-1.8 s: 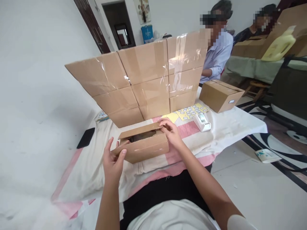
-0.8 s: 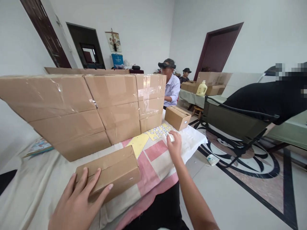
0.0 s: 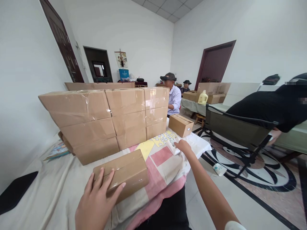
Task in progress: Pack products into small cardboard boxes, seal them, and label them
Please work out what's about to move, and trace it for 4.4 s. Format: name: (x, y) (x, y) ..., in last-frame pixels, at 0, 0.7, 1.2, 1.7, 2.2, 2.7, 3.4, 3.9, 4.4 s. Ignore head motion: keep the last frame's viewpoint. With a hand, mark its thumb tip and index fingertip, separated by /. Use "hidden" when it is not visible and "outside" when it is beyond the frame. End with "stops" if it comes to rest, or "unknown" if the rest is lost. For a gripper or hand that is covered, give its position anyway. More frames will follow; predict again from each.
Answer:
left hand: (108, 190)/(120, 181) (109, 191)/(121, 183) (108, 191)/(121, 183) (105, 194)/(122, 185) (106, 194)/(122, 186) (111, 194)/(123, 189) (109, 195)/(123, 188) (109, 195)/(122, 186) (107, 197)/(121, 186)

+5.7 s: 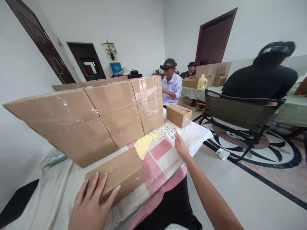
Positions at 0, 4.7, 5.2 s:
right hand: (174, 138)/(175, 132) (177, 143)/(178, 140) (179, 143)/(179, 144)

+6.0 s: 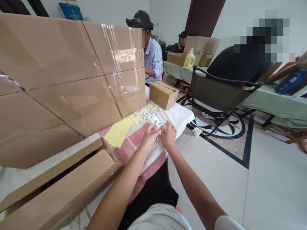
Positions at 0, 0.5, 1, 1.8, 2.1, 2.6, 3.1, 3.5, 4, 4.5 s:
left hand: (162, 134)/(159, 127) (160, 123)/(158, 123) (158, 121)/(160, 121) (157, 121)/(159, 120) (156, 121)/(158, 121) (156, 121)/(158, 122) (155, 121)/(158, 122) (154, 122)/(159, 123) stops
right hand: (165, 129)/(166, 122) (159, 131)/(162, 122) (157, 128)/(161, 123) (157, 130)/(163, 121) (170, 130)/(169, 121) (173, 122)/(171, 120) (163, 128)/(165, 123) (162, 129)/(163, 124) (165, 129)/(164, 127) (166, 131)/(164, 128)

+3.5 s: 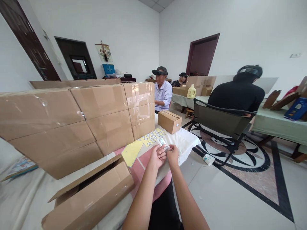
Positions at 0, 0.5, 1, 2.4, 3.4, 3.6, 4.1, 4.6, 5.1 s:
left hand: (161, 144)/(165, 145) (160, 145)/(164, 145) (161, 146)/(164, 145) (158, 146)/(160, 146) (157, 146)/(159, 148) (157, 146)/(158, 147) (157, 146)/(161, 148) (161, 150)/(159, 147) (165, 156)/(166, 147)
right hand: (168, 152)/(169, 147) (170, 151)/(170, 149) (171, 153)/(169, 150) (161, 152)/(165, 155) (168, 151)/(171, 153) (165, 150)/(166, 154) (164, 150)/(165, 153) (166, 147)/(167, 153) (167, 153)/(168, 159)

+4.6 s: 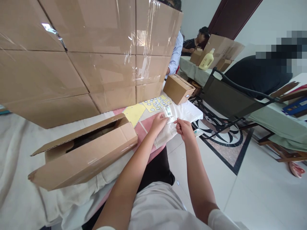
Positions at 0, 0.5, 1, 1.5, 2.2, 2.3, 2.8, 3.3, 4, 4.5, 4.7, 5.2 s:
left hand: (169, 119)/(167, 115) (171, 125)/(173, 116) (174, 118)/(174, 118) (175, 118)/(173, 119) (175, 118)/(173, 120) (175, 118)/(173, 120) (171, 118)/(172, 119) (173, 118)/(173, 117) (173, 117)/(173, 117) (173, 117)/(173, 118) (173, 117)/(173, 116) (174, 117)/(169, 109)
right hand: (176, 117)/(175, 122) (173, 122)/(173, 128) (172, 123)/(173, 129) (174, 124)/(174, 129) (171, 124)/(174, 129) (171, 125)/(174, 129) (171, 123)/(171, 131) (171, 122)/(172, 130) (171, 126)/(174, 128) stops

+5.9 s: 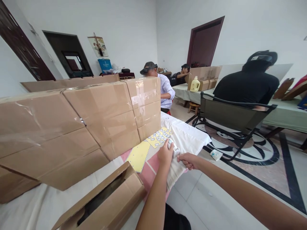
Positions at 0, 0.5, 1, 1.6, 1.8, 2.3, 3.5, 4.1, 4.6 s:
long brown cardboard box: (106, 203) (106, 203) (106, 203) (106, 203) (106, 203) (111, 199) (131, 201) stops
white tape dispenser: (173, 147) (173, 148) (173, 148) (172, 148) (173, 147) (165, 151) hidden hidden hidden
strip of clear tape: hidden hidden (177, 156) (177, 157) (179, 166) (149, 182) (127, 168) (128, 171) (129, 171)
left hand: (172, 143)/(168, 140) (172, 143)/(169, 141) (172, 142)/(169, 141) (171, 141)/(170, 141) (166, 139)/(166, 137) (120, 185)/(117, 168) (137, 202)/(130, 187) (136, 201)/(130, 186) (134, 199)/(128, 186)
right hand: (177, 156)/(179, 161) (177, 157)/(179, 161) (177, 159)/(179, 161) (177, 156)/(180, 162) (180, 166)/(180, 173) (156, 183)/(155, 192) (130, 173)/(139, 175) (126, 175)/(139, 174) (129, 172)/(140, 173)

